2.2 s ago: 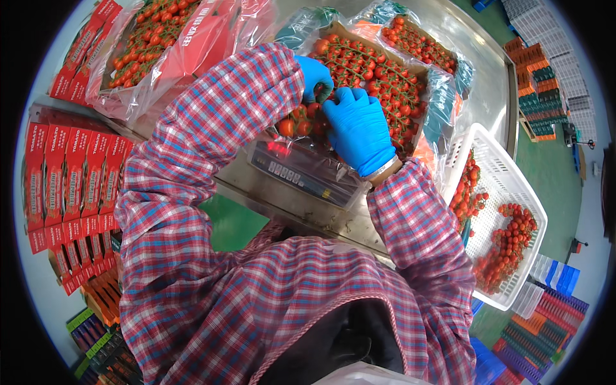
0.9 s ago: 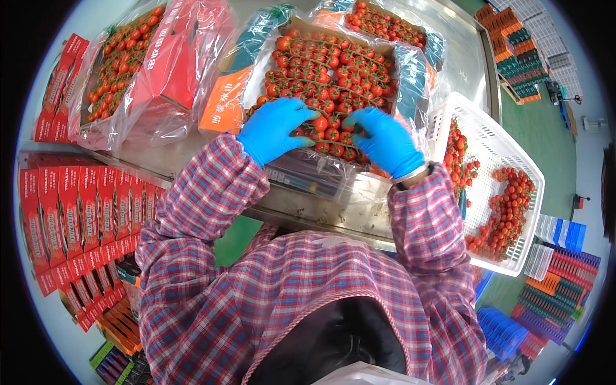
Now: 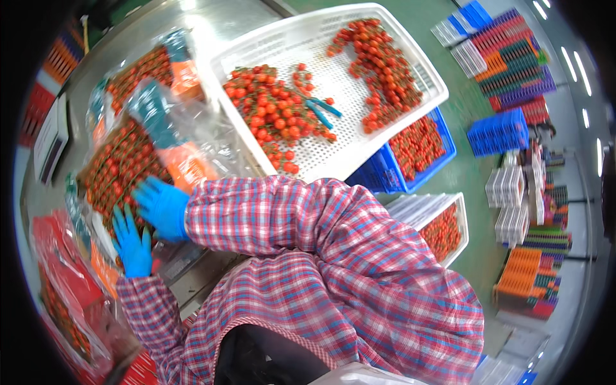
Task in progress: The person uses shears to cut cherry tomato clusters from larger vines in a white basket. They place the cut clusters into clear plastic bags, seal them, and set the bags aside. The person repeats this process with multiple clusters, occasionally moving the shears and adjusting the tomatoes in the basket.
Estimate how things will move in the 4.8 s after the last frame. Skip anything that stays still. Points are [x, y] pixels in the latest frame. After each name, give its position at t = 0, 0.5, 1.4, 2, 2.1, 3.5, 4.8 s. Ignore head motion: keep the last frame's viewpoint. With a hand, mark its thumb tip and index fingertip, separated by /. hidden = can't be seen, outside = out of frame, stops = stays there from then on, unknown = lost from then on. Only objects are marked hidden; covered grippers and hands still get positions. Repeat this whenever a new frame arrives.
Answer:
cherry tomato cluster: hidden hidden hidden [391, 125] [394, 124] [420, 141] [111, 151]
left hand: [144, 230]/[124, 206] [299, 200]/[304, 165] [384, 164]/[382, 162] [388, 163]/[386, 162] [389, 156]/[388, 155] [169, 171]/[141, 158] [95, 180]/[93, 156]
right hand: [160, 238]/[143, 213] [384, 189]/[373, 184] [414, 148]/[412, 146] [397, 129]/[394, 129] [400, 127]/[397, 125] [435, 129]/[407, 116] [119, 169]/[109, 134]

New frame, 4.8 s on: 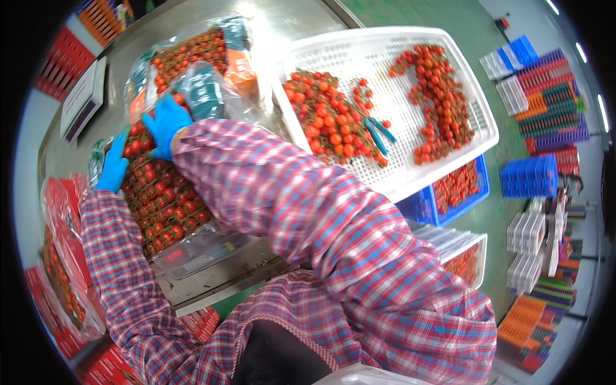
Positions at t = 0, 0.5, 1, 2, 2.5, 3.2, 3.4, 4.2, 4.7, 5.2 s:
cherry tomato cluster: hidden hidden hidden [466, 218] [463, 223] [481, 183] [442, 207] [151, 140] hidden hidden
cherry tomato cluster: hidden hidden hidden hidden [435, 197] [446, 180] [157, 228] [122, 167] hidden hidden
left hand: [122, 158]/[124, 133] [136, 105]/[132, 97] [452, 190]/[451, 182] [430, 205]/[431, 200] [431, 198]/[431, 195] [444, 202]/[425, 167] [156, 231]/[134, 207] [140, 186]/[133, 158] [139, 95]/[139, 88] [382, 169]/[364, 141]
right hand: [150, 154]/[145, 114] [389, 248]/[375, 232] [450, 202]/[447, 198] [474, 218]/[464, 213] [473, 226]/[462, 215] [495, 176]/[478, 163] [471, 183]/[446, 187] [159, 172]/[139, 149] [217, 232]/[211, 214] [444, 216]/[442, 213]

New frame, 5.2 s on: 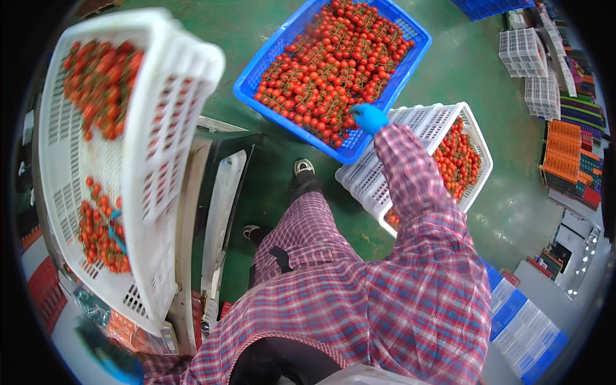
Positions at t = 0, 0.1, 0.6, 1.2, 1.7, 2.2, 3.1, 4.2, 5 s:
cherry tomato cluster: hidden hidden [304, 100] [349, 121] [333, 186] [323, 158] [110, 344] hidden hidden
cherry tomato cluster: hidden hidden hidden hidden [311, 53] [227, 170] [117, 332] hidden hidden
left hand: [100, 340]/[91, 319] [152, 288]/[155, 260] [278, 172]/[282, 159] [282, 85]/[285, 78] [316, 59]/[307, 48] [195, 177]/[236, 143] [123, 324]/[109, 326] [106, 304]/[95, 298] [267, 147]/[272, 133]
right hand: [352, 118]/[348, 113] [356, 96]/[349, 90] [308, 103]/[302, 101] [361, 110]/[332, 111] [355, 179]/[326, 187] [346, 127]/[306, 138] [118, 344]/[103, 343] [198, 314]/[180, 304] [341, 44]/[336, 42]

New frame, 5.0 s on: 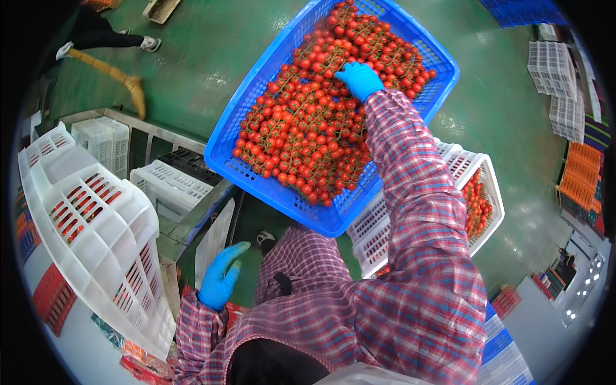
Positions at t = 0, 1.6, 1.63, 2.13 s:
cherry tomato cluster: [342, 73] [315, 265] [295, 282] outside
cherry tomato cluster: hidden [210, 342] [196, 350] [143, 345]
left hand: [241, 266]/[246, 247] [215, 357]/[194, 317] [205, 366]/[181, 327] [146, 354]/[142, 350]
right hand: [347, 81]/[340, 76] [327, 233]/[292, 249] [299, 257]/[248, 258] outside/[160, 379]

